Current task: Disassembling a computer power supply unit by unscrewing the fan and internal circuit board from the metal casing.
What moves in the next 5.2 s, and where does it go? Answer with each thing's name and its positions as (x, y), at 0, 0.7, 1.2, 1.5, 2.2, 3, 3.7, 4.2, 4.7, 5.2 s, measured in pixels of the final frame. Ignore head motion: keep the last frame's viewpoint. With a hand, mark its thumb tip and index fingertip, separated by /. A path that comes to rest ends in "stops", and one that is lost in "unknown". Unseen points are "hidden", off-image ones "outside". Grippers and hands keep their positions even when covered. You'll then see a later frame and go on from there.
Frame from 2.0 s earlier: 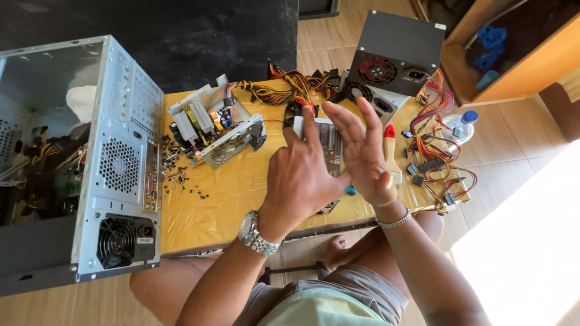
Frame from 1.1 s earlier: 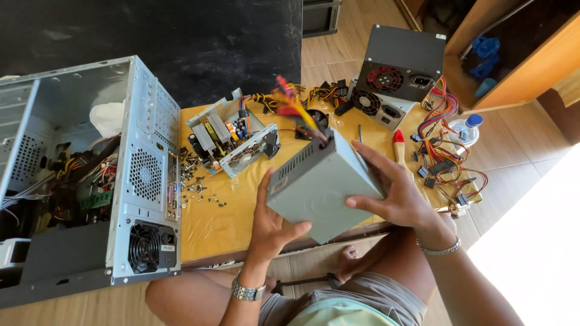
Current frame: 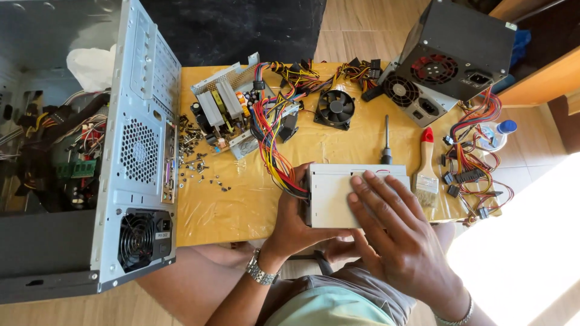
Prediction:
left hand: (348, 232)/(317, 166) (347, 233)/(315, 164) (350, 233)/(321, 168) (349, 232)/(322, 169) (311, 221)/(314, 164) (325, 212)/(312, 166) (327, 207)/(319, 168) (326, 205)/(317, 167) (330, 200)/(321, 169) (325, 196)/(316, 170)
right hand: (349, 229)/(348, 196) (354, 227)/(351, 194) (397, 205)/(394, 186) (389, 177)/(386, 169) (397, 178)/(388, 176) (388, 190)/(377, 177) (401, 185)/(385, 182) (399, 186)/(386, 180) (389, 189)/(386, 179) (356, 233)/(381, 175)

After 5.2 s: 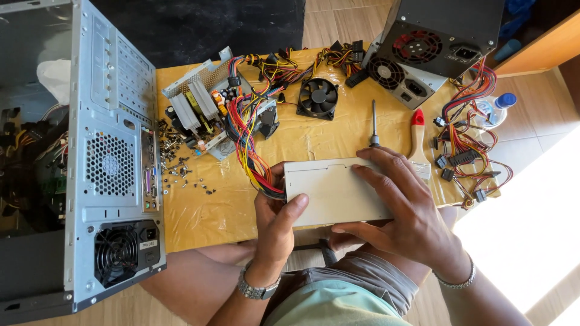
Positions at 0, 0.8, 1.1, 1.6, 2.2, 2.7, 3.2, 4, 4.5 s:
light gray power supply unit: (337, 192) (339, 193) (341, 188) (328, 193) (306, 201) (303, 196) (303, 189) stops
left hand: (303, 195)/(295, 168) (273, 220)/(296, 170) (326, 231)/(299, 163) (309, 200)/(300, 171) (333, 155)/(318, 166) (347, 160)/(291, 165) (341, 170)/(302, 137) (336, 215)/(299, 152) (336, 221)/(294, 147)
right hand: (335, 232)/(357, 170) (357, 235)/(375, 160) (356, 224)/(380, 157) (364, 235)/(383, 160) (337, 241)/(370, 195) (329, 232)/(364, 225) (324, 223)/(360, 213) (346, 229)/(353, 196) (343, 229)/(352, 197)

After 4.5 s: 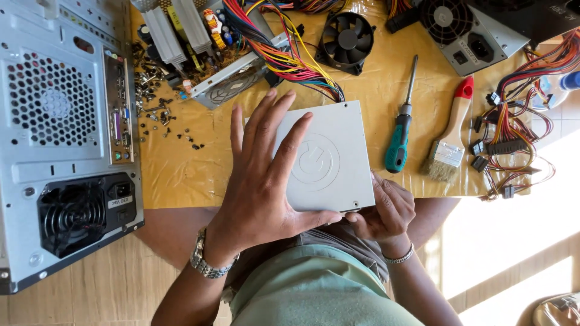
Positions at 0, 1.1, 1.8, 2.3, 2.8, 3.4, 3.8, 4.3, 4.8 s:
left hand: (348, 214)/(311, 115) (168, 153)/(165, 150) (158, 147)/(163, 149) (159, 157)/(163, 154) (163, 158)/(165, 156) (171, 156)/(169, 157) (154, 139)/(151, 129) (154, 129)/(153, 124) (154, 126)/(155, 129)
right hand: (350, 216)/(367, 178) (369, 142)/(368, 145) (377, 144)/(380, 148) (376, 144)/(379, 142) (371, 146)/(377, 143) (365, 150)/(376, 145) (360, 154)/(376, 148) stops

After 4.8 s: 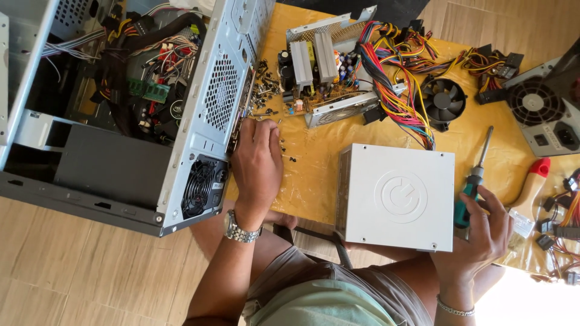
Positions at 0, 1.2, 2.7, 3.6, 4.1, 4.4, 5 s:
green-handled screwdriver: (474, 179) (546, 272) (462, 191) (462, 197) (472, 208) (572, 252) (493, 294)
small dark screw: hidden hidden hidden (295, 161) (297, 164) (329, 204) (394, 234)
left hand: (274, 127)/(274, 130) (346, 212)/(344, 206) (276, 125)/(275, 122) (293, 161)/(292, 153) (295, 170)/(294, 169) (325, 211)/(320, 191) (387, 237)/(388, 232)
right hand: (442, 201)/(461, 198) outside (461, 206)/(473, 210) (454, 210)/(465, 212) (482, 222)/(504, 223) outside outside

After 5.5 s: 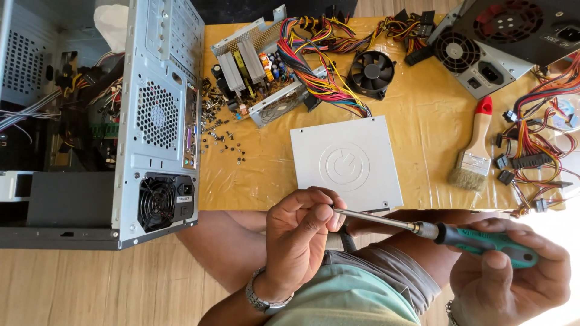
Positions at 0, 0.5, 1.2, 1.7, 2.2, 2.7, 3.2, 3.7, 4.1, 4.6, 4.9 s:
green-handled screwdriver: (444, 234) (439, 235) (460, 220) (472, 213) (502, 211) (453, 210) (442, 207) (458, 202) (447, 183) (464, 189) (455, 190)
small dark screw: (333, 207) (327, 206) (356, 223) (367, 222) (383, 201) (369, 200) (364, 200) hidden hidden hidden hidden
left hand: (325, 211)/(328, 203) (322, 209)/(324, 205) (354, 229)/(352, 223) (365, 239)/(349, 201) (380, 209)/(370, 190) (372, 203)/(368, 189) (370, 203)/(368, 188) (411, 207)/(401, 204) (397, 206)/(400, 201) (395, 207)/(408, 199) (395, 209)/(407, 200)
right hand: (500, 258)/(516, 240) (483, 259)/(512, 246) (503, 231)/(559, 196) (519, 221)/(556, 191) (537, 224)/outside (472, 229)/(553, 206) (477, 245)/(531, 193) (416, 221)/(491, 181) (414, 209)/(442, 155) (402, 210)/(430, 184) (410, 216)/(436, 187)

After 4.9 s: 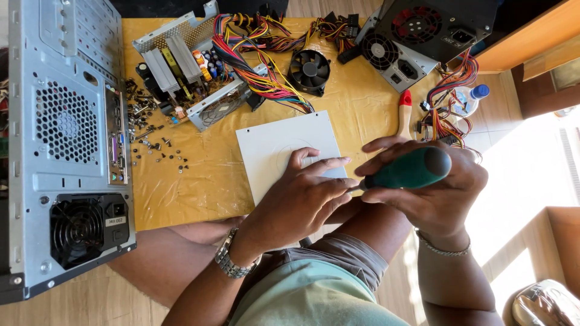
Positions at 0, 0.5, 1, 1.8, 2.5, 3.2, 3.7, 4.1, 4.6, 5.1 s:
green-handled screwdriver: (399, 172) (398, 173) (408, 173) (370, 176) (395, 165) (414, 232) (401, 227) (402, 214) (398, 192) (369, 195)
small dark screw: hidden hidden hidden hidden (169, 174) (279, 229) (283, 229) (288, 229) (289, 209) (280, 212)
left hand: (349, 197)/(357, 187) (347, 197)/(355, 190) (347, 197)/(355, 188) (164, 180)/(156, 171) (165, 183)/(168, 175) (271, 231)/(279, 224) (275, 233)/(283, 224) (282, 233)/(288, 228) (287, 230)/(272, 206) (281, 218)/(270, 202)
right hand: (364, 201)/(382, 171) (378, 202)/(383, 139) (359, 180)/(414, 175) (346, 203)/(367, 168) (382, 174)/(386, 165) (438, 245)/(443, 206) (416, 237)/(423, 217) (413, 208)/(483, 185) (409, 197)/(496, 176) (371, 194)/(459, 157)

